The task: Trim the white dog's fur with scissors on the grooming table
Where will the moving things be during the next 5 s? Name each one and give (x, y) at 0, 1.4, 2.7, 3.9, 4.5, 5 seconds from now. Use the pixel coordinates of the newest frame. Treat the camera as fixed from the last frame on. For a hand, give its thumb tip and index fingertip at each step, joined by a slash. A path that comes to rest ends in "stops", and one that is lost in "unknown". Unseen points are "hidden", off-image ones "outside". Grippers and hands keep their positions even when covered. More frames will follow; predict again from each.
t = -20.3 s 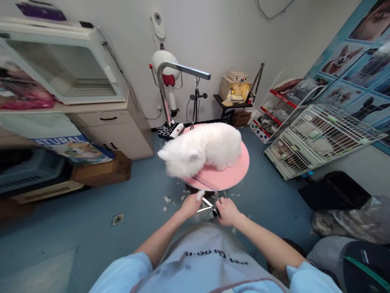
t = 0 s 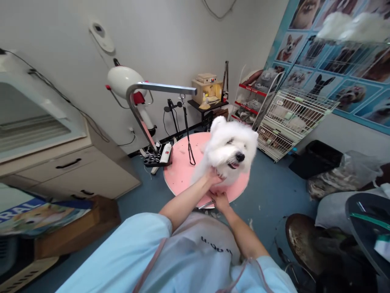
metal grooming scissors: hidden hidden (292, 180) (315, 230) (297, 249) (285, 247)
fluffy white dog: (224, 155) (230, 161) (242, 168) (249, 170) (251, 175) (247, 172)
left hand: (218, 162)/(221, 166) (255, 167)/(250, 166) (267, 189)/(267, 188) (290, 207)/(281, 203) (297, 220)/(283, 215) (292, 218)/(282, 217)

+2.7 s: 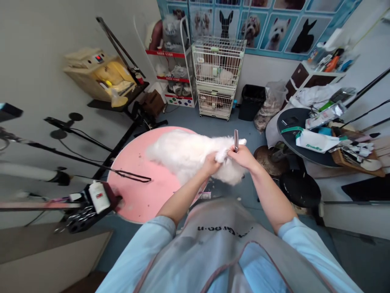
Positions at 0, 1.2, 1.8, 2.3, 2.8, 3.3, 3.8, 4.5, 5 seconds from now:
metal grooming scissors: (236, 143) (265, 170) (260, 192) (253, 196) (260, 192) (259, 195) (258, 194) (255, 193) (257, 189)
fluffy white dog: (195, 157) (200, 157) (203, 161) (199, 161) (196, 160) (197, 162) stops
left hand: (224, 161)/(224, 160) (244, 167)/(238, 167) (251, 176)/(242, 177) (248, 177)/(242, 178) (247, 177)/(242, 179) (248, 180)/(242, 182) (246, 177)/(239, 181) (244, 172)/(238, 177) (244, 170)/(238, 176)
right hand: (227, 152)/(232, 156) (250, 174)/(252, 179) (256, 213)/(258, 210) (255, 213)/(257, 207) (260, 213)/(257, 206) (260, 217)/(259, 207) (263, 215)/(259, 208) (259, 213)/(260, 205) (259, 209)/(259, 203)

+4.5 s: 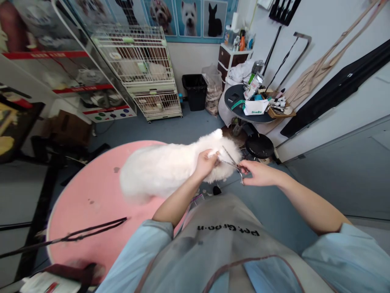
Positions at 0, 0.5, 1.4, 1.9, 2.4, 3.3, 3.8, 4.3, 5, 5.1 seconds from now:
metal grooming scissors: (235, 165) (235, 162) (235, 161) (234, 161) (240, 157) (236, 155) (236, 150) (236, 143) (230, 148) (226, 151)
fluffy white dog: (175, 168) (176, 167) (175, 166) (175, 166) (174, 165) (171, 168) (169, 167) (171, 169) (172, 176) (169, 177)
left hand: (220, 153)/(217, 160) (219, 151)/(217, 159) (220, 151)/(216, 157) (217, 150)/(215, 156) (216, 148)/(215, 155) (218, 147)/(218, 153) (220, 150)/(217, 154) (218, 150)/(217, 153) (212, 161)/(214, 162) (211, 163)/(213, 163)
right hand: (245, 179)/(243, 173) (244, 176)/(241, 171) (244, 176)/(240, 171) (243, 176)/(238, 170) (244, 173)/(240, 166) (244, 171)/(241, 165) (249, 161)/(244, 158) (250, 147)/(242, 147) (241, 149)/(235, 149) (238, 151)/(232, 153)

